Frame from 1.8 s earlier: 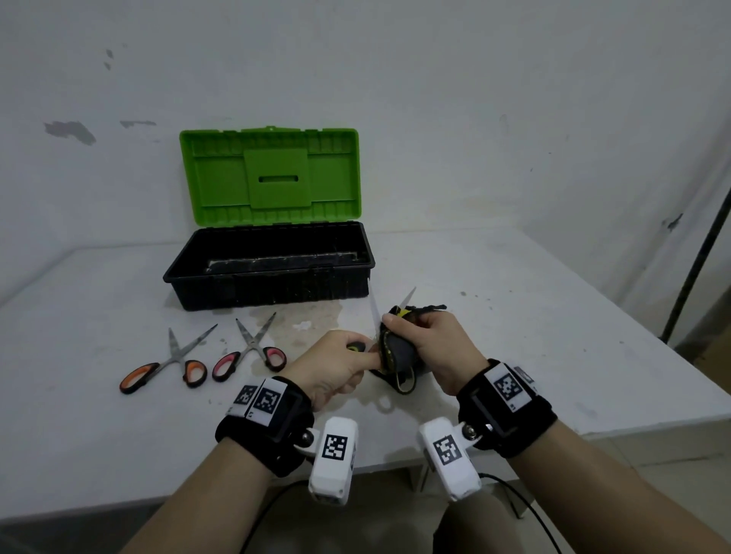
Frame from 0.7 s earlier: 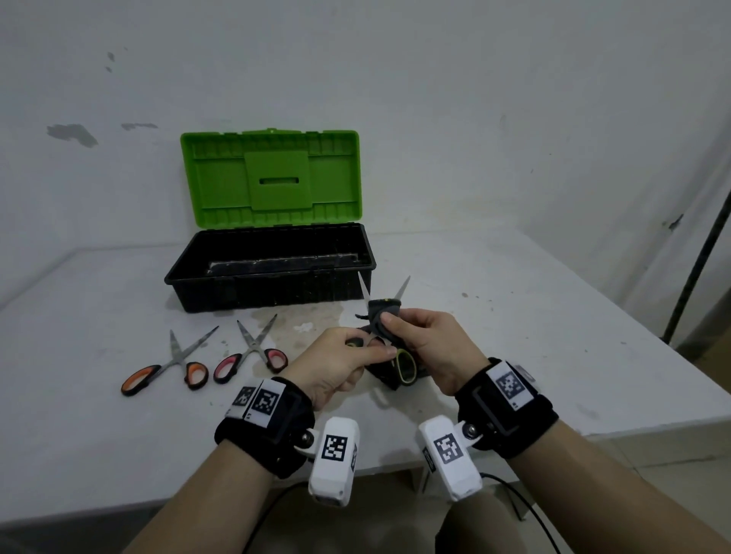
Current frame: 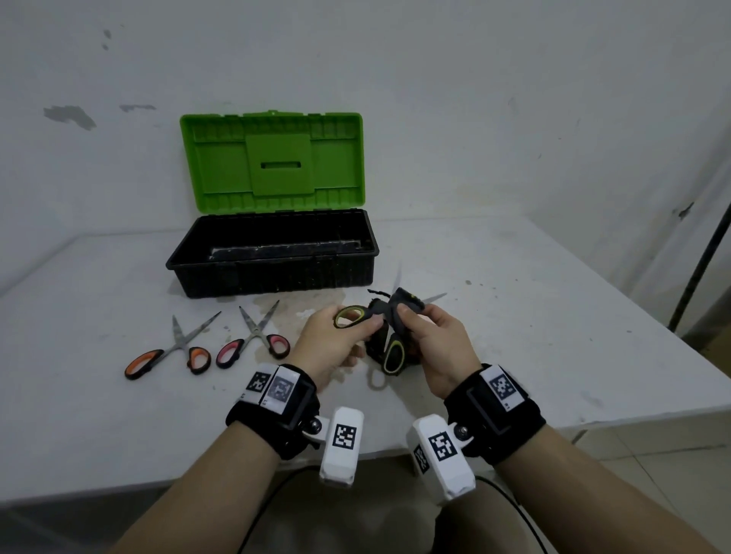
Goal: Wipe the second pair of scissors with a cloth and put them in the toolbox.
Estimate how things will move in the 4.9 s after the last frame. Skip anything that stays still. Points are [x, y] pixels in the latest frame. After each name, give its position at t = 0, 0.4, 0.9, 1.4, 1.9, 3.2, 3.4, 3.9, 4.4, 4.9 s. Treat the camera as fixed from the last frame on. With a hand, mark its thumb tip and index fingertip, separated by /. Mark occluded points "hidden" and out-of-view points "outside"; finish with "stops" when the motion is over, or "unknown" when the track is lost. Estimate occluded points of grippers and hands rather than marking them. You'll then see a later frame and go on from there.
green-handled scissors: [385, 321] [374, 307] [373, 310] [364, 306] [368, 300] [359, 303] [368, 304] [357, 298] [368, 299] [350, 312]
left hand: [380, 315]/[369, 318] [349, 283]/[338, 304] [339, 284]/[337, 296] [333, 283]/[327, 288] [332, 282]/[332, 291] [312, 281]/[331, 294] [319, 280]/[338, 295] [306, 280]/[327, 294] [320, 279]/[337, 293] [308, 282]/[321, 295]
right hand: [398, 308]/[400, 309] [388, 301]/[387, 306] [382, 303]/[381, 307] [426, 291]/[415, 292] [382, 300]/[377, 307] [389, 302]/[380, 307] [381, 299]/[378, 306] [425, 289]/[417, 291] [402, 293]/[400, 295] [421, 309]/[415, 308]

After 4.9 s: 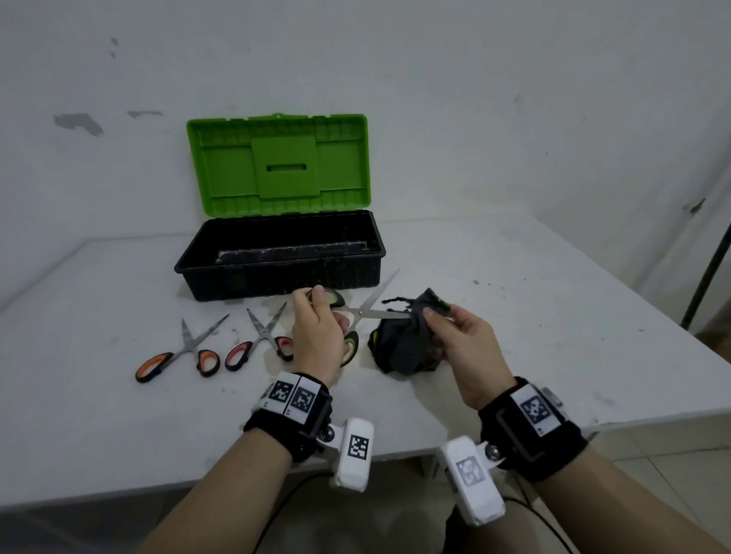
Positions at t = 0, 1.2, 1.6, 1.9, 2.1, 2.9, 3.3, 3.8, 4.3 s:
green-handled scissors: [358, 314] [370, 317] [364, 322] [365, 321] [365, 322] [368, 318] [379, 323] [375, 318] [368, 322]
dark grey and yellow cloth: [408, 337] [401, 339] [427, 321] [428, 337] [410, 348] [411, 349] [416, 347] [412, 356] [419, 344]
left hand: [315, 285]/[329, 297] [341, 291]/[355, 303] [335, 291]/[347, 304] [330, 291]/[343, 302] [343, 292]/[354, 304] [343, 289]/[356, 304] [351, 291]/[363, 306] [354, 290]/[365, 305] [339, 289]/[353, 302]
right hand: [430, 311]/[423, 309] [390, 316]/[389, 313] [460, 269]/[453, 266] [442, 282]/[428, 270] [402, 313]/[398, 299] [412, 306]/[409, 304] [420, 292]/[417, 294] [405, 313]/[403, 315] [430, 295]/[426, 293]

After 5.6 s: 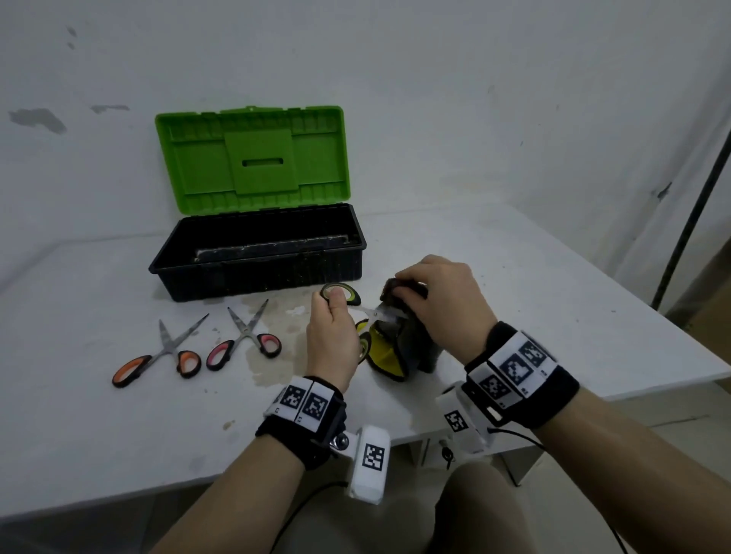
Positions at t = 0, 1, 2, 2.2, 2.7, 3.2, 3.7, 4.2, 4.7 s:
green-handled scissors: [362, 314] [365, 321] [359, 302] [365, 302] [357, 299] [357, 300] [339, 288] [357, 284] [373, 272]
dark grey and yellow cloth: [401, 338] [397, 359] [391, 352] [401, 342] [397, 347] [396, 348] [422, 328] [400, 338] [392, 336]
left hand: [336, 282]/[349, 299] [345, 289]/[361, 304] [333, 272]/[351, 288] [322, 273]/[341, 291] [314, 276]/[332, 294] [313, 276]/[331, 294] [298, 265]/[315, 280] [313, 277]/[333, 284] [330, 277]/[336, 278]
right hand: [400, 285]/[393, 284] [378, 320]/[372, 320] [375, 308]/[369, 303] [407, 287]/[400, 286] [404, 303]/[401, 302] [389, 306]/[385, 302] [450, 266]/[449, 265] [383, 298]/[388, 309] [383, 282]/[381, 293]

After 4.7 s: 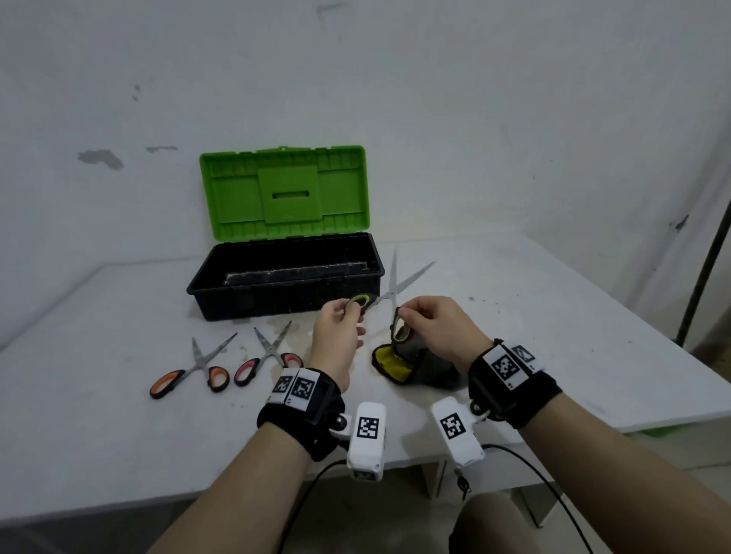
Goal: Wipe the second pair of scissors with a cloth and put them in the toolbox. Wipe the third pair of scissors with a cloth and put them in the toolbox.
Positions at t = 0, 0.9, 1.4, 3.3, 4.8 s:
green-handled scissors: [391, 297] [378, 290] [367, 266] hidden hidden
red-handled scissors: [271, 353] [271, 353] [271, 353] [271, 353] [307, 331]
left hand: [351, 301]/[356, 302] [370, 309]/[363, 312] [282, 271]/[281, 273] [203, 280]/[201, 281] [298, 339]/[295, 342]
right hand: [400, 307]/[398, 317] [375, 299]/[390, 306] [362, 277]/[376, 295] [315, 272]/[321, 270] [402, 345]/[421, 350]

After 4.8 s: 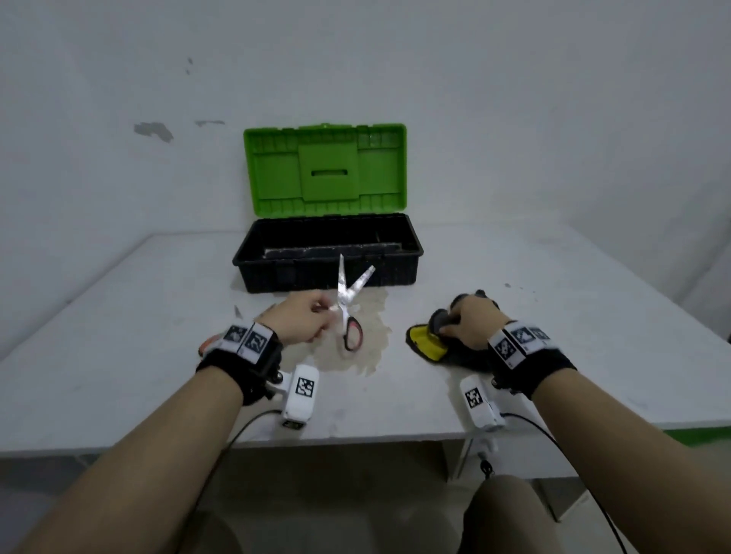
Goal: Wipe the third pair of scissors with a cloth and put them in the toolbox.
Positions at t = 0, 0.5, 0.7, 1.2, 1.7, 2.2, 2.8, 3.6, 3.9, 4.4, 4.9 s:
red-handled scissors: [344, 304] [384, 311] [400, 314] [407, 306] [410, 311] [413, 319] [404, 298] [406, 303] [408, 299] [410, 307] [411, 301]
dark grey and yellow cloth: [447, 339] [441, 330] [436, 329] [441, 325] [427, 336] [424, 337] [420, 316] [430, 310] [429, 311] [429, 312] [420, 315]
left hand: [336, 311]/[332, 313] [396, 321]/[372, 318] [410, 325]/[386, 324] [419, 316]/[394, 317] [424, 322]/[403, 323] [427, 330]/[403, 334] [418, 310]/[390, 314] [418, 314]/[386, 321] [424, 309]/[401, 312] [426, 318]/[397, 323] [424, 314]/[393, 317]
right hand: [436, 324]/[454, 330] [451, 297]/[443, 309] [436, 305]/[434, 312] [461, 291]/[455, 298] [423, 300]/[417, 304] [417, 308]/[420, 319] [425, 283]/[418, 291] [433, 285]/[427, 290] [426, 283]/[422, 290] [430, 281]/[428, 284] [412, 290]/[408, 297]

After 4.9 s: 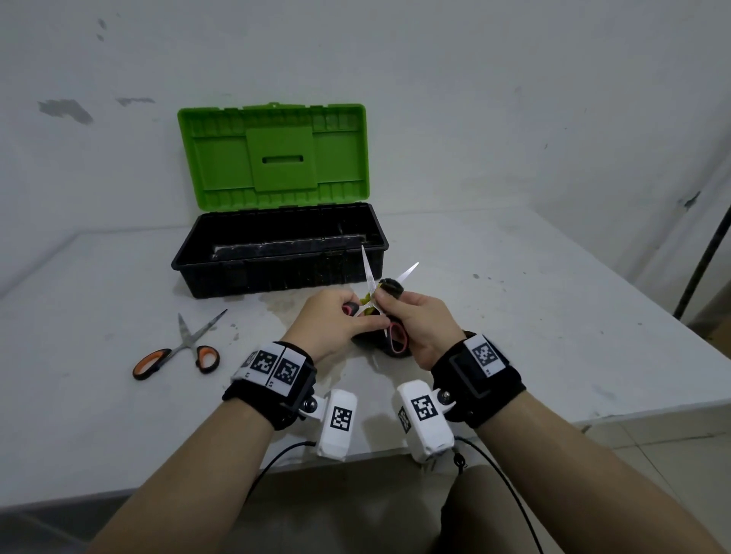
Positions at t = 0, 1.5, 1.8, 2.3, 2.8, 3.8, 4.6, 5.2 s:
red-handled scissors: [376, 304] [357, 287] [339, 286] [352, 304] [358, 303] [351, 303] [346, 303] [359, 297]
dark grey and yellow cloth: [386, 321] [390, 309] [391, 316] [393, 311] [392, 319] [405, 315] [384, 315] [387, 323]
left hand: [390, 319]/[357, 322] [323, 270]/[344, 284] [306, 263]/[311, 278] [320, 272]/[321, 287] [339, 271]/[336, 288] [325, 268]/[324, 286] [332, 271]/[328, 282] [345, 268]/[340, 285]
right hand: [376, 293]/[373, 300] [399, 277]/[396, 277] [428, 282]/[419, 285] [404, 275]/[387, 284] [375, 294]/[370, 301] [425, 284]/[412, 289] [365, 291]/[379, 280] [372, 285]/[385, 293]

